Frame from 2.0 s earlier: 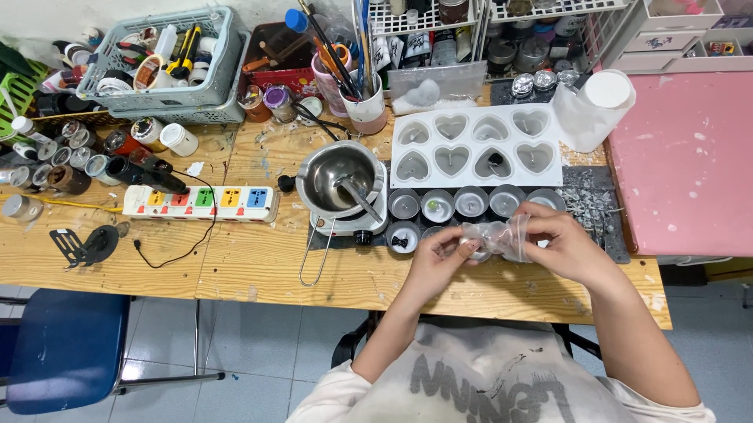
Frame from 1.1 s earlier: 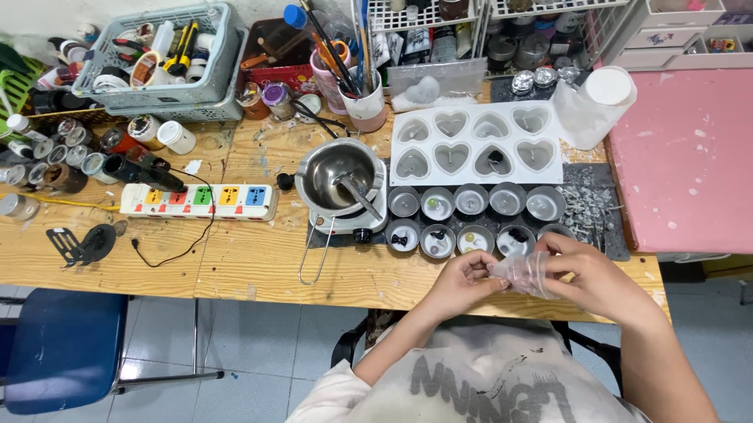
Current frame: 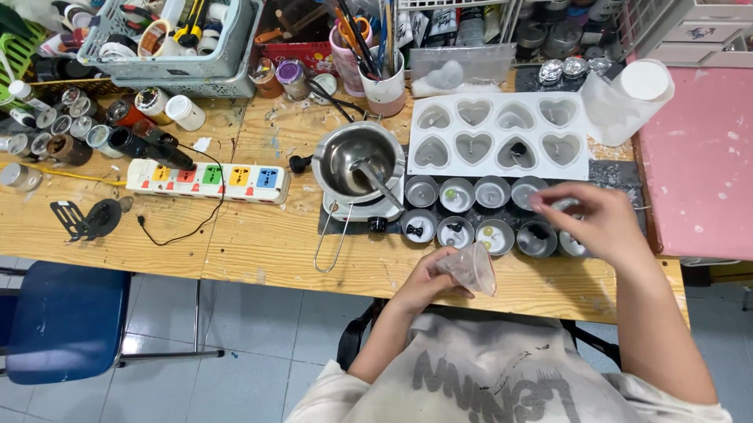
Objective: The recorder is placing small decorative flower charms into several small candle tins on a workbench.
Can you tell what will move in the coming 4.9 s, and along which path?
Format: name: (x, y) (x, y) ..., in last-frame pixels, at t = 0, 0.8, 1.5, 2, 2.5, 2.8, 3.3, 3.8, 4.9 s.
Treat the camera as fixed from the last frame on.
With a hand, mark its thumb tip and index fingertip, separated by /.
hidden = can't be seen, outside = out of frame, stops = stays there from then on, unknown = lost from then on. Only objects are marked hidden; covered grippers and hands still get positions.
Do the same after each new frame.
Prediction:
small clear zip bag of charms: (468, 268) (476, 283) (472, 279) (489, 224) (496, 225) (493, 224) (488, 226) (438, 231) (434, 236)
pink flower charm: (537, 202) (487, 188) (485, 190) stops
left hand: (457, 279)/(464, 260) (461, 289)/(470, 274) (458, 286)/(465, 272) (468, 241)/(469, 221) (488, 247)/(483, 222) (487, 243)/(482, 220) (482, 245)/(478, 224) (433, 247)/(429, 230) (430, 251)/(425, 233)
right hand: (543, 208)/(541, 194) (498, 190)/(488, 180) (502, 194)/(490, 189) (527, 232)/(522, 220) (531, 238)/(522, 221) (527, 232)/(519, 220) (522, 234)/(517, 224) (520, 185)/(523, 175) (480, 188)/(482, 182)

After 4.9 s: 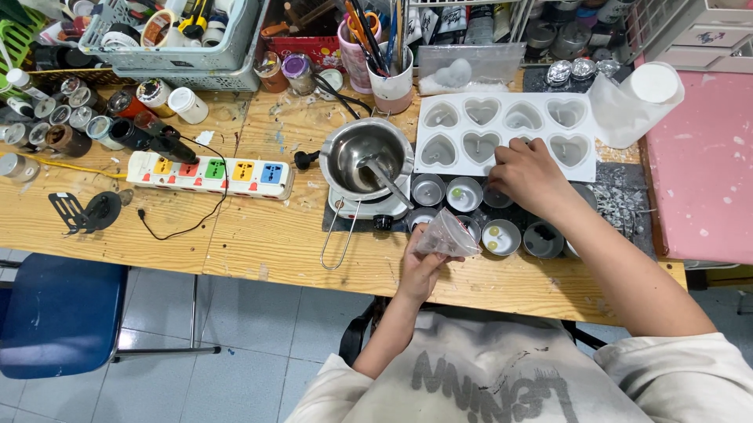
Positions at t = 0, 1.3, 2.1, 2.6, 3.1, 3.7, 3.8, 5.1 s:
small clear zip bag of charms: (447, 236) (538, 213) (533, 245) (534, 253) (533, 254) (534, 252) (535, 253) (655, 195)
left hand: (444, 251)/(438, 233) (492, 234)/(504, 231) (533, 232)/(533, 227) (535, 242)/(533, 235) (537, 241)/(533, 240) (527, 240)/(527, 240) (528, 240)/(530, 240) (516, 225)/(520, 210)
right hand: (495, 189)/(497, 182) (579, 202)/(573, 198) (546, 240)/(547, 235) (547, 251)/(548, 240) (544, 250)/(546, 245) (553, 251)/(552, 249) (551, 252)/(550, 251) (659, 209)/(655, 199)

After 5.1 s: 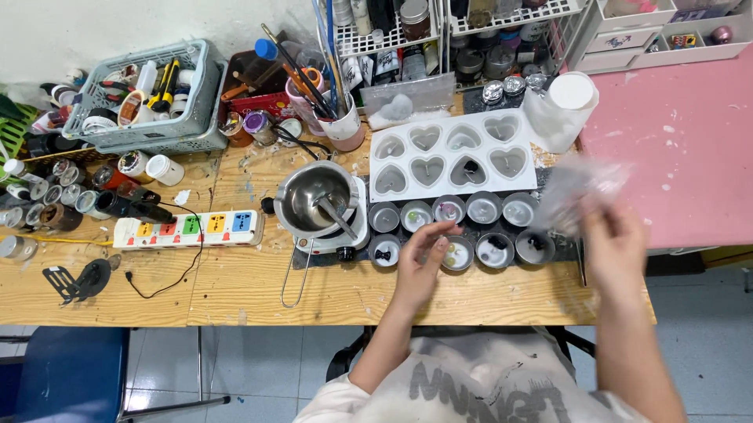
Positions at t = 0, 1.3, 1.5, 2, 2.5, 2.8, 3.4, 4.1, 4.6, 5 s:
small clear zip bag of charms: (579, 194) (567, 147) stops
left hand: (447, 240)/(452, 225) (437, 214)/(427, 196) (436, 213)/(427, 195) (436, 214)/(426, 195) (420, 235)/(415, 211) (431, 278)/(411, 240) (430, 275)/(413, 239) (460, 271)/(439, 233) (394, 276)/(374, 258) (394, 275)/(370, 257)
right hand: (583, 206)/(579, 198) (529, 181)/(547, 188) (529, 182)/(546, 186) (533, 177)/(546, 184) (542, 206)/(552, 197) (527, 251)/(546, 214) (519, 274)/(540, 230) (487, 272)/(500, 236) (430, 286)/(441, 241) (414, 273)/(426, 239)

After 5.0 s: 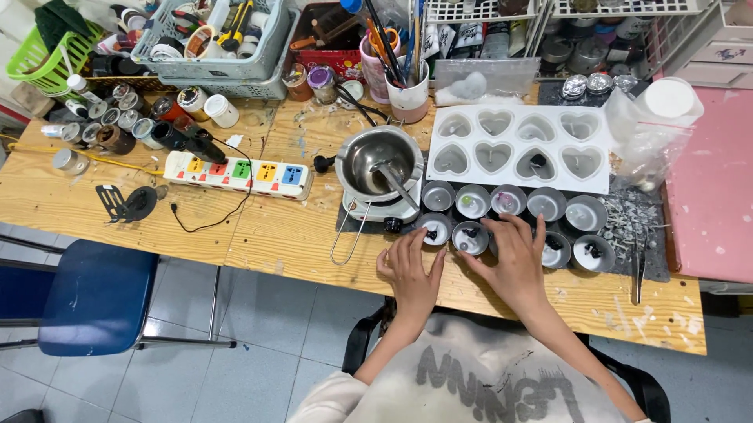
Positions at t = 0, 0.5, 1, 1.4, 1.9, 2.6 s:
left hand: (443, 254)/(423, 232) (471, 269)/(456, 234) (477, 256)/(464, 220) (520, 275)/(510, 229) (511, 263)/(508, 232) (440, 258)/(436, 248)
right hand: (464, 256)/(484, 223) (540, 252)/(578, 225) (542, 270)/(563, 237) (572, 275)/(611, 233) (593, 268)/(628, 241) (629, 265)/(630, 264)

